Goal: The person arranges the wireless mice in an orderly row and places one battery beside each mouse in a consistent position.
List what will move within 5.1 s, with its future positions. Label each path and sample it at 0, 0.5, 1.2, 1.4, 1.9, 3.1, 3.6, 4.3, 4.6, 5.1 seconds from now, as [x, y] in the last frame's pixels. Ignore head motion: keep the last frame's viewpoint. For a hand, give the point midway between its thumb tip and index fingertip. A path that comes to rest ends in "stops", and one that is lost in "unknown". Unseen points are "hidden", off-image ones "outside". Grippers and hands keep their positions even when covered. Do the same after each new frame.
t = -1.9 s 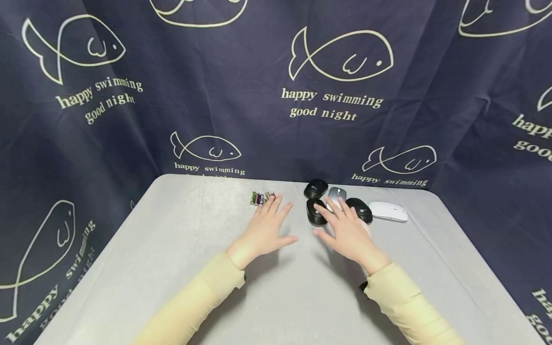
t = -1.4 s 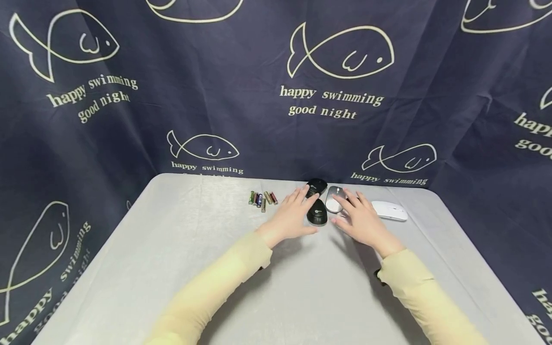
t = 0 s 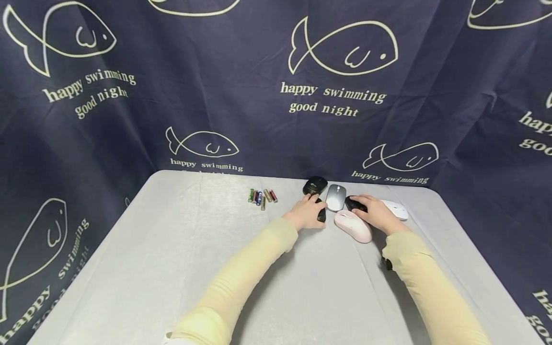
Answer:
black wireless mouse: [317, 211] [315, 212] [303, 215] [297, 216] [272, 216] [229, 226] stops
left hand: [332, 215] [329, 219] [316, 225] [311, 225] [285, 223] [242, 233] stops

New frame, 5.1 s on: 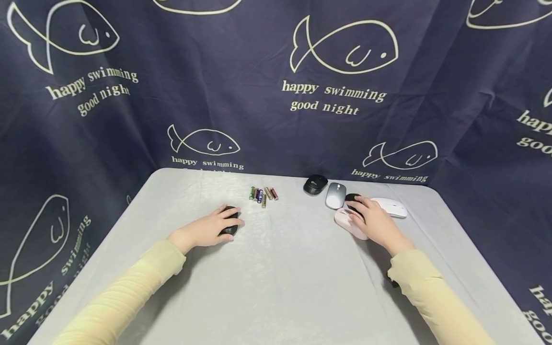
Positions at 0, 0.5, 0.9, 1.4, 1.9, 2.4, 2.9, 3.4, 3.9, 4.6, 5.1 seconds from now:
black wireless mouse: [229, 221] [229, 221] [229, 221] [229, 221] [229, 222] [228, 221] [228, 222] [229, 222] [235, 220] [238, 221] [240, 221]
pink wireless mouse: [351, 223] [351, 223] [351, 224] [350, 223] [350, 223] [344, 222] [334, 219] [317, 219] [303, 218] [292, 218] [289, 220]
right hand: [355, 209] [353, 220] [350, 220] [348, 219] [348, 219] [343, 217] [331, 209] [316, 208] [303, 209] [291, 210] [289, 215]

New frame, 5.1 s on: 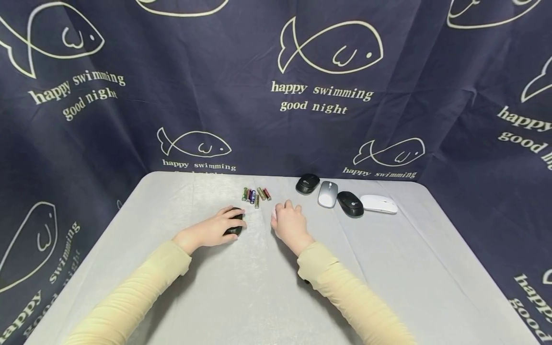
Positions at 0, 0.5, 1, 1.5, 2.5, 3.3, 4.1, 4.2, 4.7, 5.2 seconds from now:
right hand: [282, 215] [278, 214] [277, 216] [277, 216] [278, 217] [306, 203] [342, 196] [343, 197] stops

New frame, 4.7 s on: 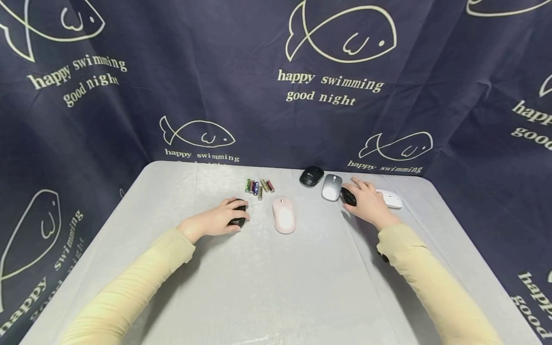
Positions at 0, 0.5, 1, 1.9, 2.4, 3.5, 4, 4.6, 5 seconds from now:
glossy black wireless mouse: [354, 198] [354, 198] [353, 198] [354, 198] [356, 196] [344, 195] [338, 199] [331, 210] [328, 214]
right hand: [350, 195] [350, 195] [349, 193] [350, 193] [353, 191] [341, 189] [335, 194] [328, 204] [324, 207]

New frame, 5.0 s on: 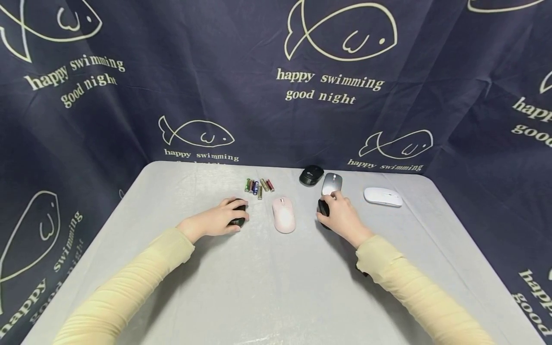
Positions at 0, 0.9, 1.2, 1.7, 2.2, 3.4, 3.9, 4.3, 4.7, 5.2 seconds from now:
right hand: [324, 206] [324, 207] [324, 208] [323, 208] [323, 207] [356, 187] [368, 191] [376, 194] [379, 196] [381, 196]

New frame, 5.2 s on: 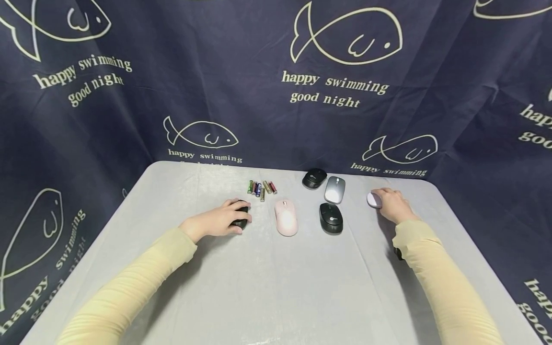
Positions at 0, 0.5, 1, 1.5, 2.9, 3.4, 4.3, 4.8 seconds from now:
flat white wireless mouse: [384, 201] [384, 201] [384, 201] [383, 199] [359, 191] [344, 191] [309, 196] [289, 208]
right hand: [385, 200] [384, 200] [383, 200] [382, 198] [358, 192] [346, 193] [312, 199] [293, 211]

